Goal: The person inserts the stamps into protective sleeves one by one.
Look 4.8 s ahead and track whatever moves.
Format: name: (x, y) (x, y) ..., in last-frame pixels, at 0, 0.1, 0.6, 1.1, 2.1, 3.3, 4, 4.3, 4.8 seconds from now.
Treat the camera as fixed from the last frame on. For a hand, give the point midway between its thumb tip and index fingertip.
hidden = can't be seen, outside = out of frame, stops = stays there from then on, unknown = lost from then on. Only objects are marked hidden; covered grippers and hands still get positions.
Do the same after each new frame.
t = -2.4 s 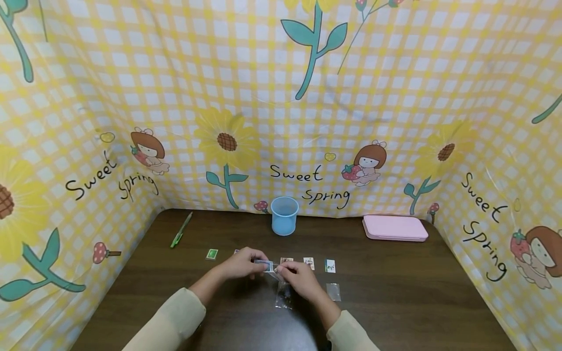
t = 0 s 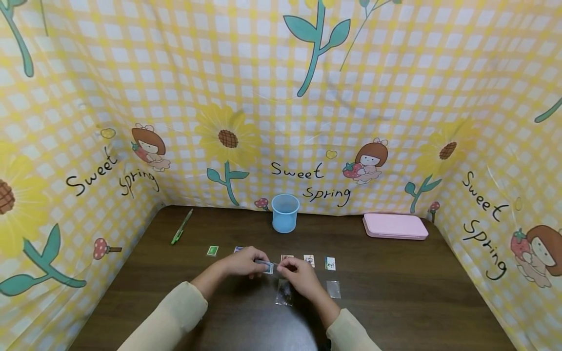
blue-green stamp: (265, 266) (265, 266) (266, 267) (268, 267) (268, 268) (275, 266) (277, 267) (277, 267) (272, 251)
clear plastic sleeve: (278, 271) (277, 271) (278, 272) (278, 271) (278, 273) (278, 268) (279, 268) (278, 268) (272, 251)
left hand: (260, 267) (259, 267) (258, 268) (260, 268) (260, 268) (260, 262) (262, 267) (262, 268) (255, 250)

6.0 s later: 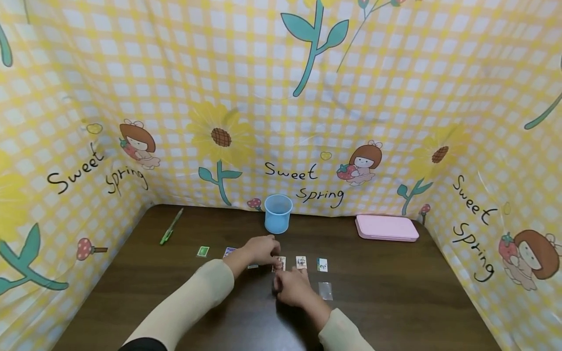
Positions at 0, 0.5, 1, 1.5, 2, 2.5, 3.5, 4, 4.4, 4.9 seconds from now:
red-brown stamp: (280, 263) (280, 262) (280, 243) (276, 235) (284, 239) (288, 240) (289, 240) (288, 242) stops
clear plastic sleeve: (276, 286) (283, 276) (291, 263) (293, 256) (290, 256) (289, 256) (289, 256) (289, 257) stops
left hand: (269, 258) (270, 261) (274, 245) (270, 234) (275, 238) (276, 238) (276, 237) (275, 241) stops
right hand: (268, 289) (275, 273) (282, 265) stops

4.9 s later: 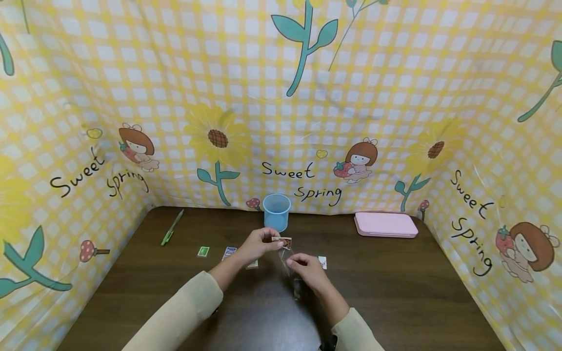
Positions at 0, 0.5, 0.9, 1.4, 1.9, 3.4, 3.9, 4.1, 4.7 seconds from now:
red-brown stamp: (283, 243) (282, 243) (282, 245) (281, 249) (279, 249) (277, 252) stops
left hand: (272, 241) (271, 241) (270, 242) (269, 247) (269, 248) (262, 246) (261, 247) (261, 247) (263, 251)

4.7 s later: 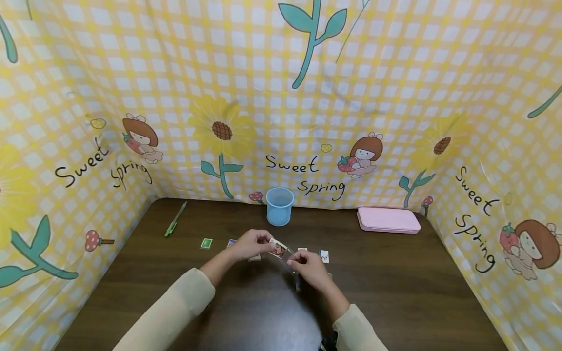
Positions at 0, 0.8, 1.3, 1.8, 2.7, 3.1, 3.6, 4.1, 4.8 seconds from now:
red-brown stamp: (278, 249) (277, 246) (279, 247) (282, 249) (283, 251) (286, 252) (289, 250) (271, 248) (275, 249)
clear plastic sleeve: (286, 257) (286, 255) (286, 254) (285, 254) (283, 254) (285, 255) (288, 253) (270, 250) (274, 250)
right hand: (280, 260) (280, 256) (279, 256) (279, 256) (279, 256) (278, 255) (279, 252) (287, 270) (290, 281)

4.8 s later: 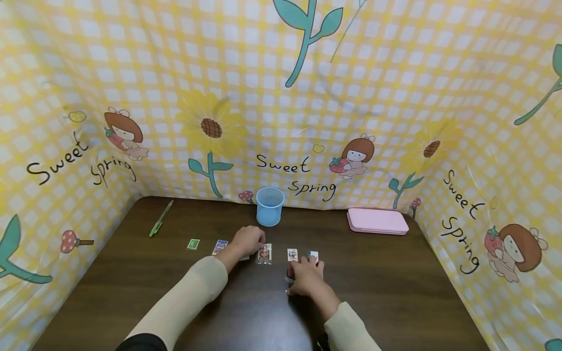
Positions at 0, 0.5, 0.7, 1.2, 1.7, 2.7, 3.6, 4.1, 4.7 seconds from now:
white stamp with reddish picture: (292, 254) (292, 254) (292, 254) (294, 255) (293, 257) (284, 231) (285, 236) stops
clear plastic sleeve: (289, 285) (289, 284) (288, 276) (300, 261) (304, 258) (298, 252) (292, 253) stops
left hand: (254, 243) (266, 244) (276, 249) (284, 253) (284, 256) (278, 231) stops
right hand: (280, 283) (280, 284) (277, 274) (290, 255) (294, 251) (290, 254) stops

